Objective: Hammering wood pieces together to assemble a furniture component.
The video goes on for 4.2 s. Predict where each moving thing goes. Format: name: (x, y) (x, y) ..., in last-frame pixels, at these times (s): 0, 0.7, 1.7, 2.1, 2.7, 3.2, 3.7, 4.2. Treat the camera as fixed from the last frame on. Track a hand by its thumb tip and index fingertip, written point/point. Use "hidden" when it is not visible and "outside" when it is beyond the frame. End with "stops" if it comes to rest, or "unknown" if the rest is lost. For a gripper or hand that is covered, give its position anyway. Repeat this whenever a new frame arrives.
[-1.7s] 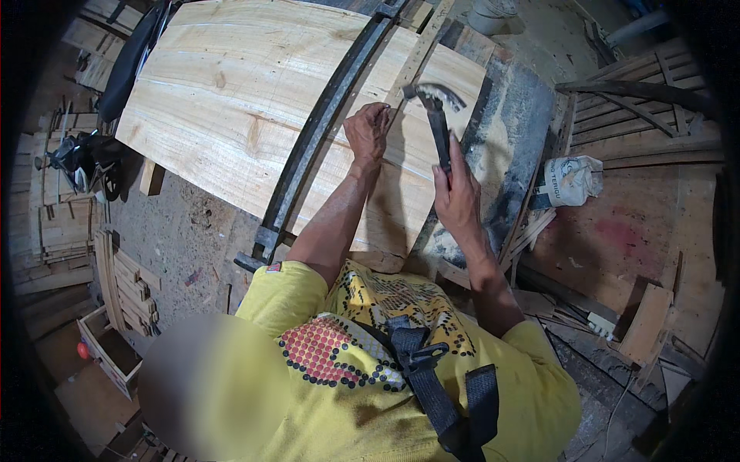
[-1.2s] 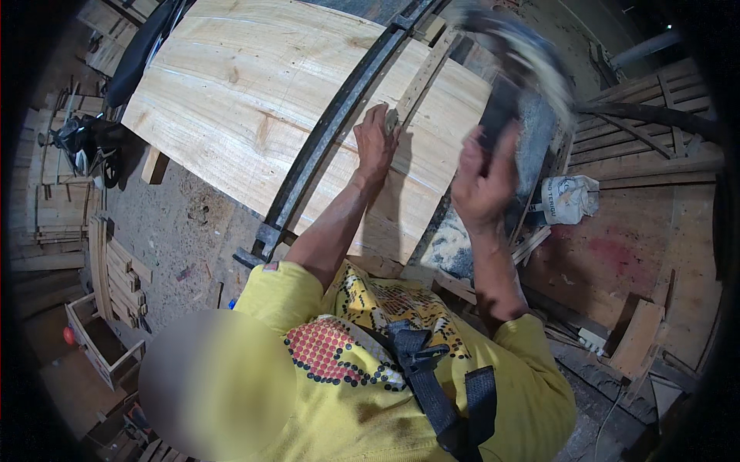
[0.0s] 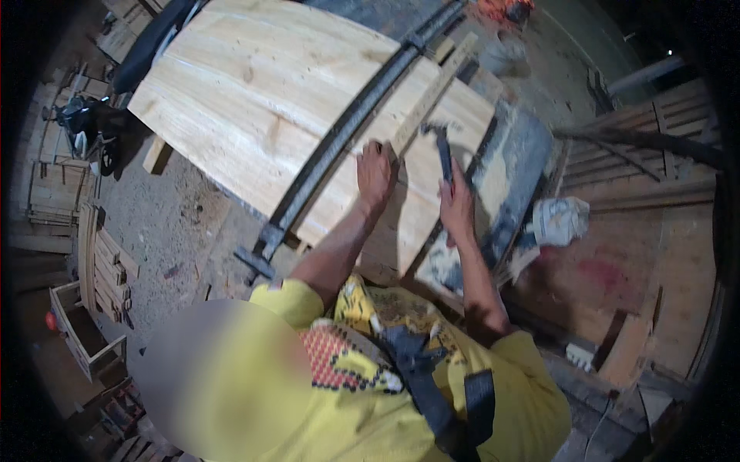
claw hammer with red and black handle: (444, 156) (446, 203) (428, 213) stops
long metal bar clamp: (341, 133) (341, 133) (341, 133) (342, 159) (347, 156) (324, 159) (356, 175) (348, 174)
left hand: (398, 161)/(390, 149) (278, 214)/(271, 202) (175, 274)/(174, 266) (164, 208)/(168, 201) (199, 172)/(205, 165) (230, 184)/(250, 148) stops
right hand: (443, 183)/(453, 161) (431, 240)/(439, 223) (309, 281)/(310, 272) (251, 284)/(264, 277) (253, 280)/(261, 278) (255, 299)/(256, 301) (214, 224)/(223, 234) (268, 288)/(277, 291)

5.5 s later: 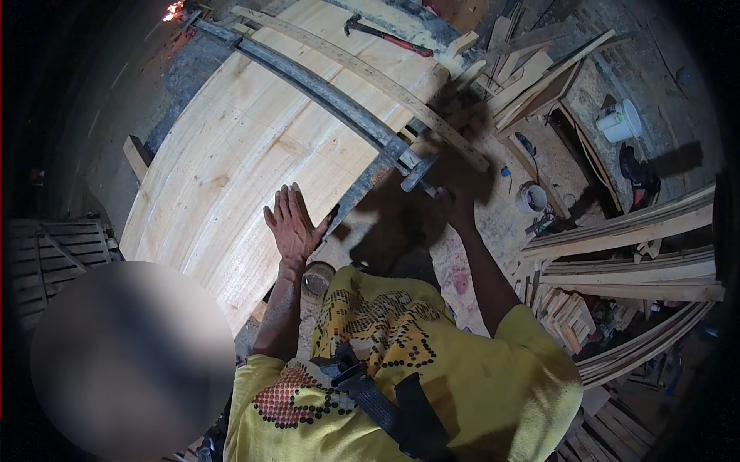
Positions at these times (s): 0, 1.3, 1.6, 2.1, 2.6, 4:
long metal bar clamp: (327, 95) (325, 91) (306, 79) (275, 85) (204, 185) (234, 231)
left hand: (329, 217)/(290, 187) (336, 223)/(297, 190) (327, 181)/(279, 163) (328, 94)/(269, 97) (239, 185)/(195, 188) (191, 314)/(179, 321)
right hand: (439, 192)/(441, 183) (436, 178)/(432, 187) (422, 191)/(427, 195) (410, 205)/(414, 198) (345, 285)/(349, 264) (341, 304)/(337, 294)

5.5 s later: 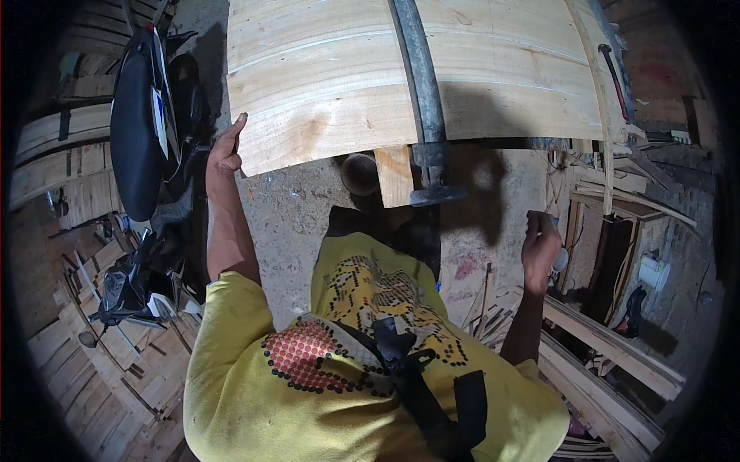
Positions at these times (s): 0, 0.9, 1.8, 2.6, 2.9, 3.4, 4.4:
long metal bar clamp: (421, 67) (429, 101) (421, 78) (413, 65) (413, 45) (410, 45) (410, 22)
left hand: (245, 112)/(255, 115) (240, 112)/(247, 114) (299, 111)/(281, 97) (302, 108)/(277, 92) (299, 113)/(274, 99) (300, 116)/(280, 96) (258, 177)/(231, 167)
right hand: (525, 219)/(526, 218) (411, 238)/(387, 246) (486, 236)/(488, 235) (438, 207)/(447, 194) (374, 204)/(367, 218) (419, 233)/(403, 248) (614, 104)/(618, 98)

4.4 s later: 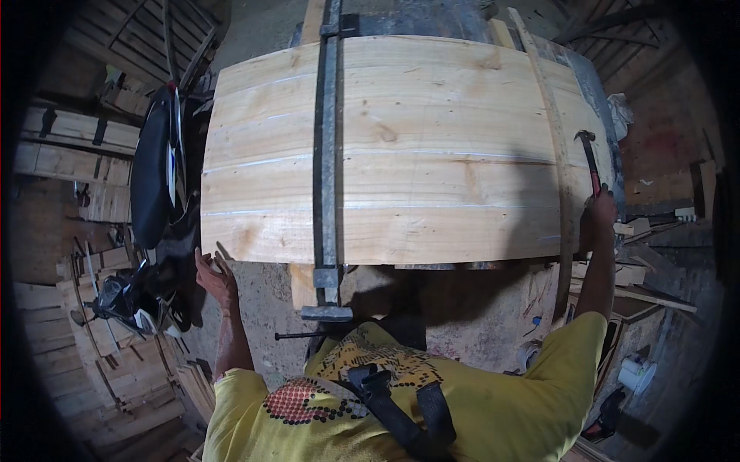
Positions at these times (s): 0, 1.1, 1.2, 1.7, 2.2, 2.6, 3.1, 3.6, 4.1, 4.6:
claw hammer with red and black handle: (593, 169) (196, 194) (199, 195) (215, 203) (197, 231) (209, 251) (217, 243) (181, 154) (177, 131) (184, 125)
left hand: (220, 257)/(200, 246) (247, 157)/(253, 156) (249, 158)/(255, 158) (238, 161)/(249, 164) (232, 209)/(238, 203) (231, 211)/(233, 203) (230, 210)/(237, 202) (241, 135)/(247, 135) (248, 138)/(253, 135) (250, 133)/(257, 132)
right hand: (597, 200)/(604, 193) (252, 219)/(260, 188) (251, 218)/(254, 189) (263, 219)/(260, 192) (268, 268)/(265, 240) (271, 283)/(273, 261) (277, 278)/(284, 251) (243, 196)/(253, 166) (230, 180)/(239, 156) (237, 167)/(251, 145)

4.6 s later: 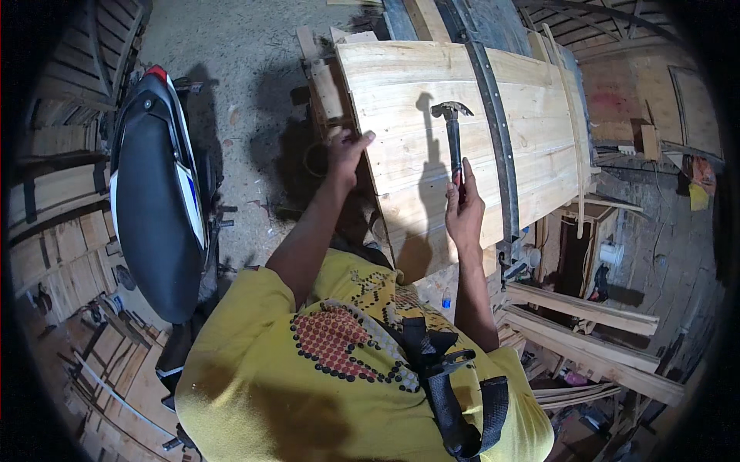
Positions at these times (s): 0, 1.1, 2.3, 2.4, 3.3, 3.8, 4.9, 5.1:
claw hammer with red and black handle: (456, 156) (452, 111) (486, 146) (492, 177) (435, 229) (460, 223) (460, 286) (444, 277)
left hand: (368, 131)/(364, 127) (361, 92)/(351, 88) (361, 105)/(352, 109) (369, 146)/(361, 142) (380, 195)/(368, 179) (376, 185)/(364, 176) (387, 224)/(380, 219) (387, 220)/(371, 208)
right hand: (455, 187)/(467, 164) (447, 136)/(460, 113) (478, 161)/(491, 144) (481, 192)/(497, 173) (426, 260)/(437, 242) (438, 249)/(453, 228) (440, 296)/(458, 283) (431, 290)/(441, 270)

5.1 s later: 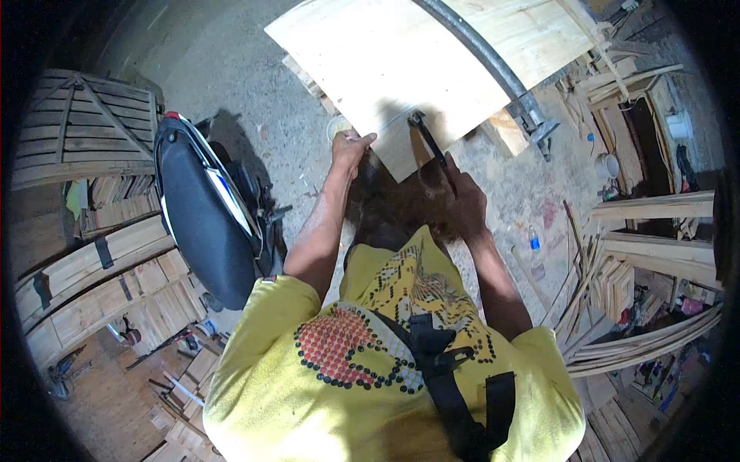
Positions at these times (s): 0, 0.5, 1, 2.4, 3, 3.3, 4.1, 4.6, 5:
claw hammer with red and black handle: (435, 150) (460, 127) (459, 137) stops
long metal bar clamp: (483, 53) (483, 53) (483, 53) (466, 43) (453, 40) (465, 33) (457, 30) (465, 43) (465, 43)
left hand: (377, 136)/(364, 134) (369, 133)/(353, 133) (486, 98)/(486, 68) (418, 105)/(389, 98) (354, 154)/(345, 175) (352, 154)/(342, 175) (361, 138)/(334, 167) (353, 143)/(326, 161) (344, 157)/(347, 161)
right hand: (450, 185)/(449, 158) (470, 158)/(482, 134) (546, 167)/(558, 158) (503, 191)/(501, 179) (490, 202)/(488, 202) (577, 174)/(571, 182) (574, 131)/(574, 137) (583, 114)/(580, 122) (564, 199)/(574, 199)

